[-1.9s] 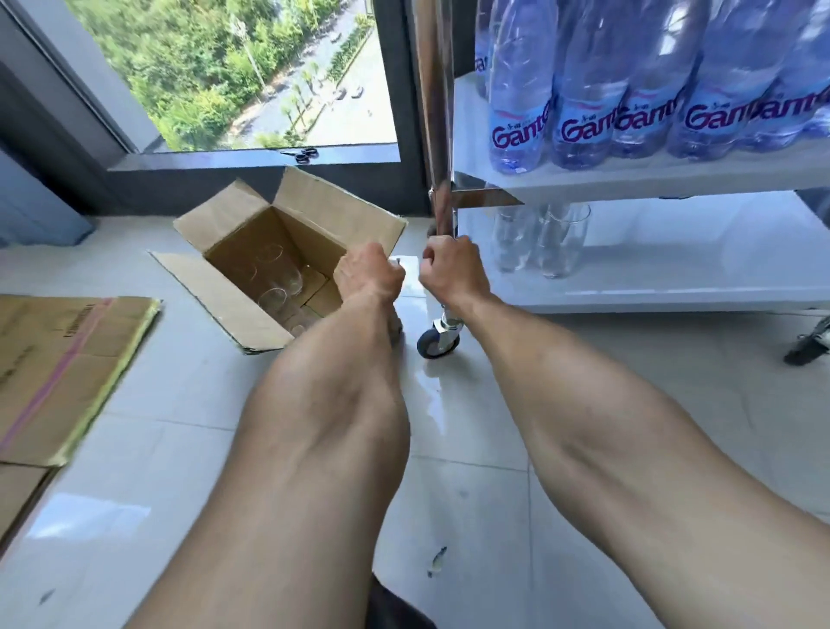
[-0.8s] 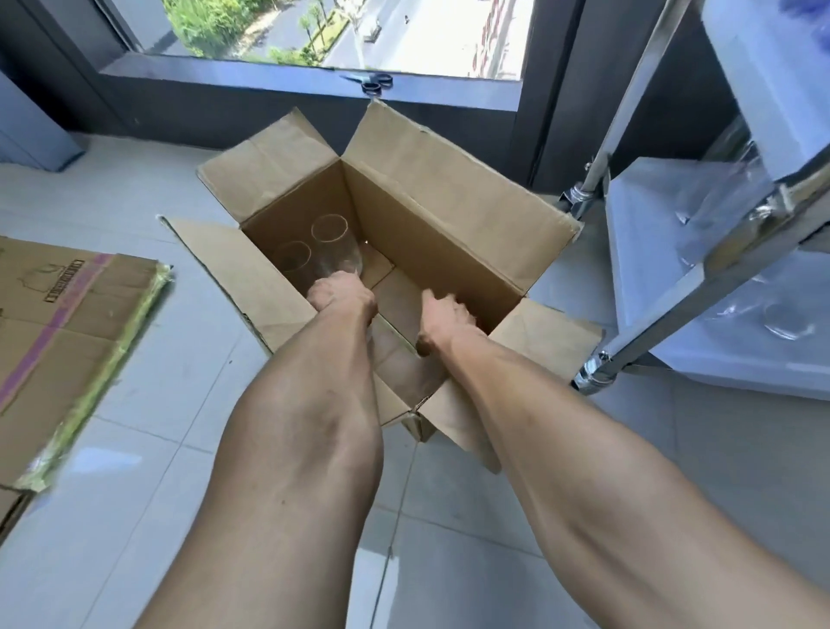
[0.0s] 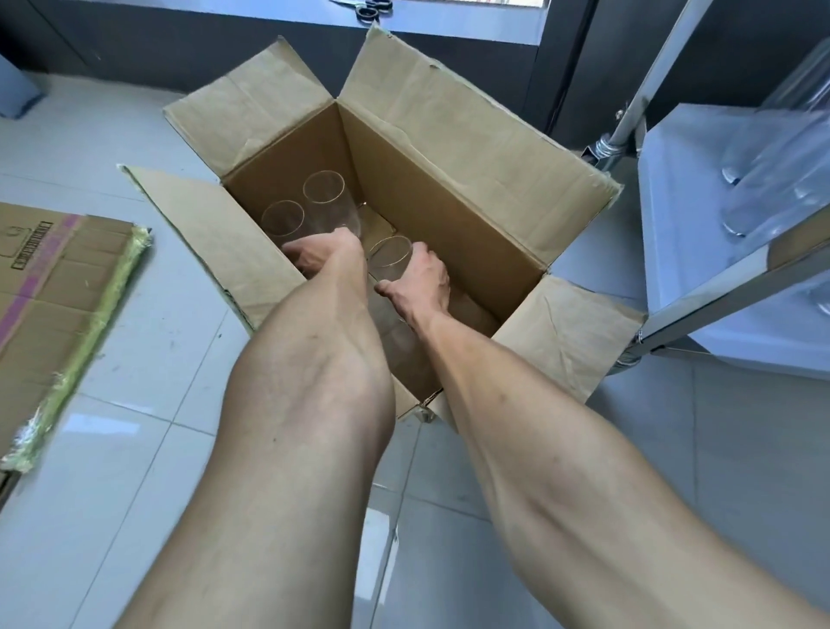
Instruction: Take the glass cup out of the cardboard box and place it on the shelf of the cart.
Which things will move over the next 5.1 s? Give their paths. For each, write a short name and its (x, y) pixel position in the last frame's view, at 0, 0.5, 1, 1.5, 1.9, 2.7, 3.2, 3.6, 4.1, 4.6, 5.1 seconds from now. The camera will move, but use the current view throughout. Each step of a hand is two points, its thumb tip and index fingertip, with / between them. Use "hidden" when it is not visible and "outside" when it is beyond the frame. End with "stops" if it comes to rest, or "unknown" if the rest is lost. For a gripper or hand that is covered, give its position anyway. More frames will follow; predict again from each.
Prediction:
clear drinking glass: (390, 266) (397, 259) (395, 268) (450, 255) (647, 292) outside outside outside outside outside outside
clear drinking glass: (289, 230) (292, 228) (304, 234) (338, 187) (361, 169) (618, 231) (688, 225) (704, 229) (733, 236) (761, 235) (800, 252)
left hand: (337, 237)/(291, 253) (339, 216)/(289, 249) (342, 228)/(293, 249) (376, 205)/(313, 215) (471, 238)/(371, 243) outside outside outside/(790, 276) outside/(780, 260) outside/(765, 271) outside/(763, 270)
right hand: (379, 280)/(414, 255) (382, 271)/(414, 253) (381, 280)/(409, 254) (420, 253)/(471, 231) (583, 262)/(654, 246) outside outside outside outside outside outside

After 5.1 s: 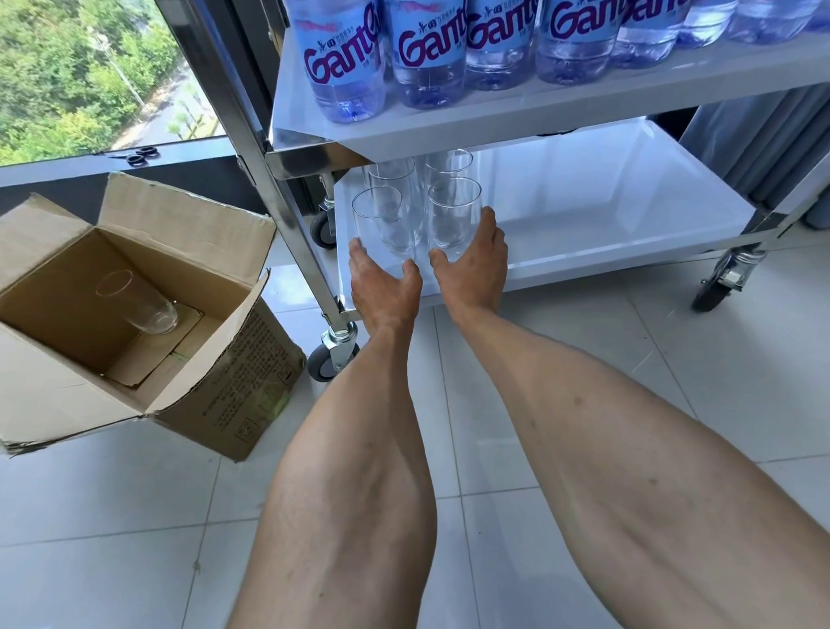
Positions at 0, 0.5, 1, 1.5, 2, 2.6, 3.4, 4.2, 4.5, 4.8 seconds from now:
clear drinking glass: (453, 214) (453, 229) stops
clear drinking glass: (384, 224) (383, 234) (383, 234) (383, 234) (386, 234) (394, 231) (399, 240) stops
left hand: (407, 260)/(355, 240) (400, 272)/(353, 244) (381, 274)/(352, 245) (347, 248)/(342, 241) (402, 259)/(361, 242) (414, 256)/(372, 243) (350, 286)/(345, 292) (109, 287)/(69, 292) (141, 300)/(85, 304) (151, 302)/(103, 324)
right hand: (435, 247)/(489, 207) (458, 274)/(487, 232) (488, 270)/(497, 236) (514, 224)/(507, 221) (498, 237)/(488, 222) (443, 266)/(479, 226) (435, 302)/(428, 294) (114, 292)/(124, 291) (206, 327)/(214, 326) (224, 350)/(237, 336)

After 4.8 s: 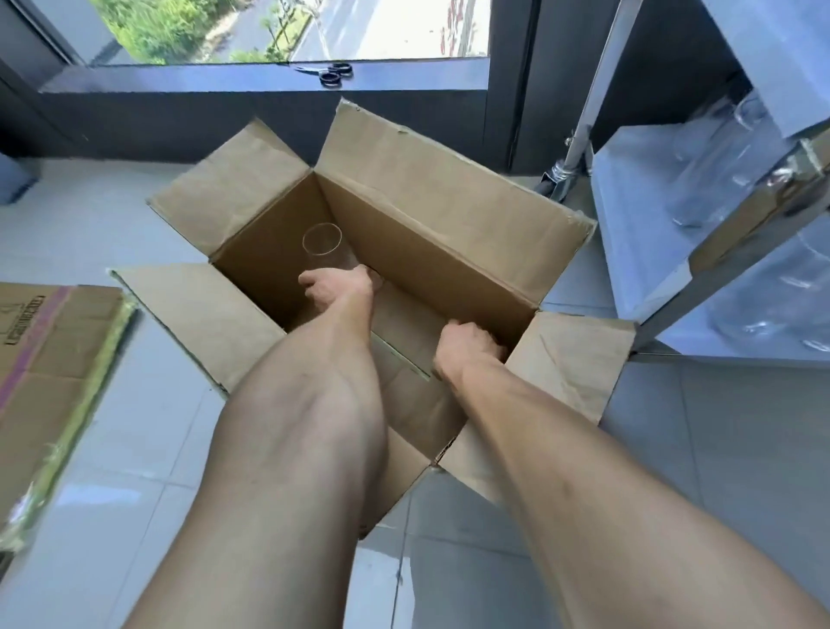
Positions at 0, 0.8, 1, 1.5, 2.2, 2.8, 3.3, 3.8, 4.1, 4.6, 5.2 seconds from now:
clear drinking glass: (329, 253) (347, 270) (366, 263) (503, 341) outside outside outside outside outside stops
left hand: (359, 269)/(306, 284) (370, 263)/(330, 280) (384, 241)/(348, 262) (540, 310)/(493, 342) outside/(802, 353) outside/(785, 294) outside/(746, 309) outside/(746, 299) outside/(742, 311) outside/(736, 280) outside/(741, 278)
right hand: (451, 353)/(456, 333) (457, 337)/(458, 319) (470, 321)/(468, 291) (526, 399)/(548, 362) outside outside outside outside outside outside outside

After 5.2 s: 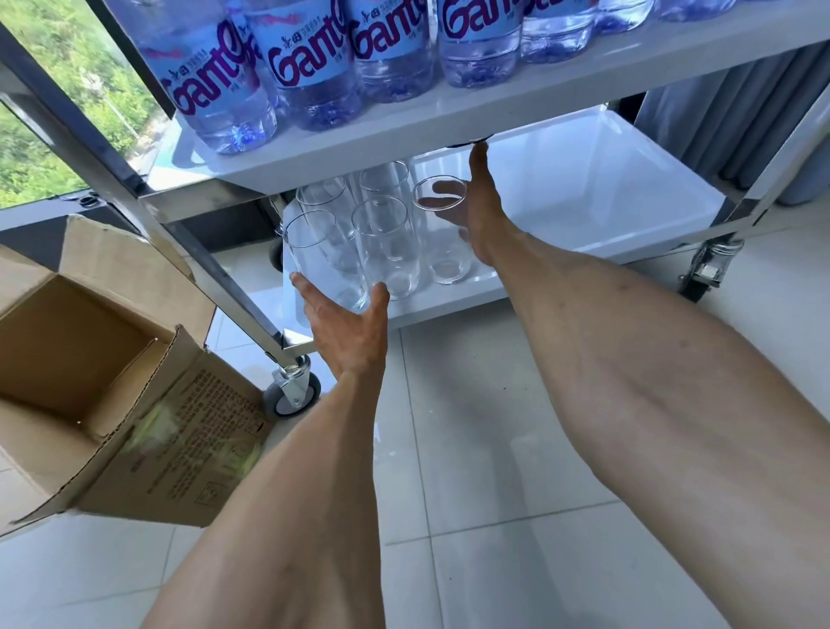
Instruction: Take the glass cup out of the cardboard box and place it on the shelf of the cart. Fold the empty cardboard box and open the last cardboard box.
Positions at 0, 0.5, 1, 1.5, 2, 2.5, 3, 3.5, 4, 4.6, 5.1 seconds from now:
clear drinking glass: (444, 228) (444, 228) (448, 223) (420, 227) (420, 227) hidden hidden hidden hidden hidden hidden
brown cardboard box: (104, 379) (104, 379) (104, 379) (104, 379) (104, 379) (98, 374) (156, 398) (159, 373) outside outside outside
left hand: (379, 282)/(294, 271) (383, 281)/(294, 285) (386, 279)/(305, 285) (320, 336)/(300, 325) outside outside outside outside outside outside outside
right hand: (484, 144)/(446, 171) (444, 257)/(466, 223) (432, 257)/(479, 221) (449, 347)/(454, 330) (133, 443)/(177, 419) outside outside outside outside outside outside

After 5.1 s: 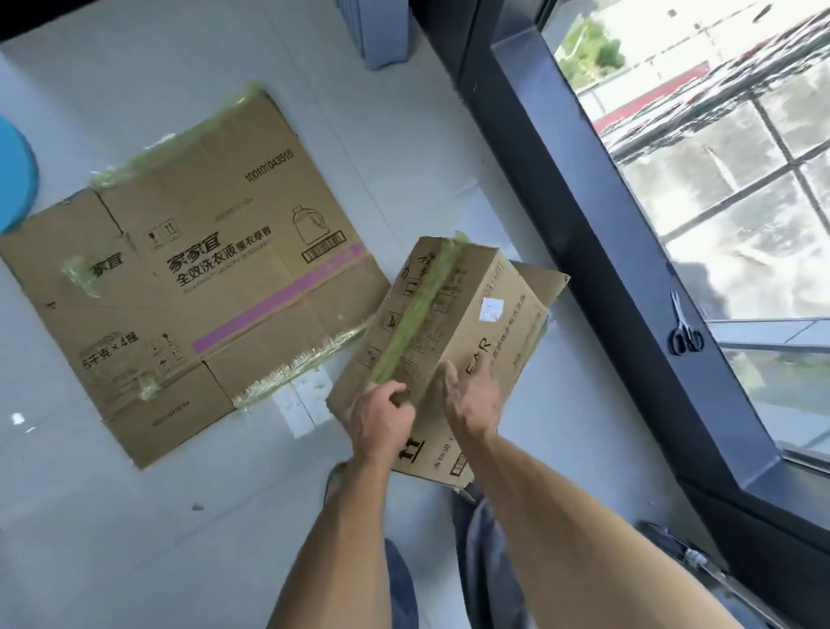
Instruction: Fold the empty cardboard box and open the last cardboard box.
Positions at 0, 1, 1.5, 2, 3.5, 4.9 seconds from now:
brown cardboard box: (441, 350) (428, 326) (424, 317) (418, 304) (351, 406) (351, 406)
black-handled scissors: (682, 329) (682, 329) (682, 329) (682, 329) (682, 329) (561, 353)
left hand: (405, 402)/(411, 391) (351, 398)/(322, 402) unknown

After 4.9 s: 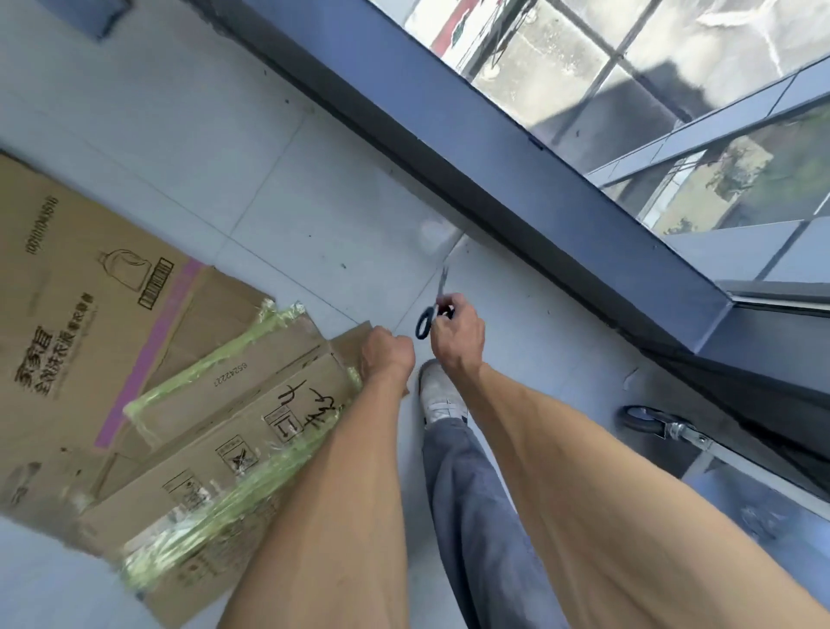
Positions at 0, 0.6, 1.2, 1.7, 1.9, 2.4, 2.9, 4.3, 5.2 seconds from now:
brown cardboard box: (227, 467) (227, 467) (242, 479) (250, 450) (243, 444) (245, 449) (246, 452) (226, 486) (255, 468)
black-handled scissors: (436, 309) (190, 541) (145, 579) (142, 550) (175, 507) (208, 505) (109, 563) (273, 493) (367, 448)
left hand: (393, 342)/(389, 339) (155, 582)/(169, 557) (91, 624)/(94, 604) (125, 574)/(135, 576) (108, 567)/(122, 566) (108, 581)/(121, 574) (109, 586)/(121, 572) (243, 529)/(202, 497) (258, 514)/(217, 502)
right hand: (443, 321)/(437, 304) (219, 539)/(211, 532) (171, 583)/(155, 574) (127, 559)/(140, 543) (163, 520)/(170, 506) (207, 516)/(211, 507) (103, 574)/(100, 559) (257, 498)/(262, 496) (352, 455)/(358, 445)

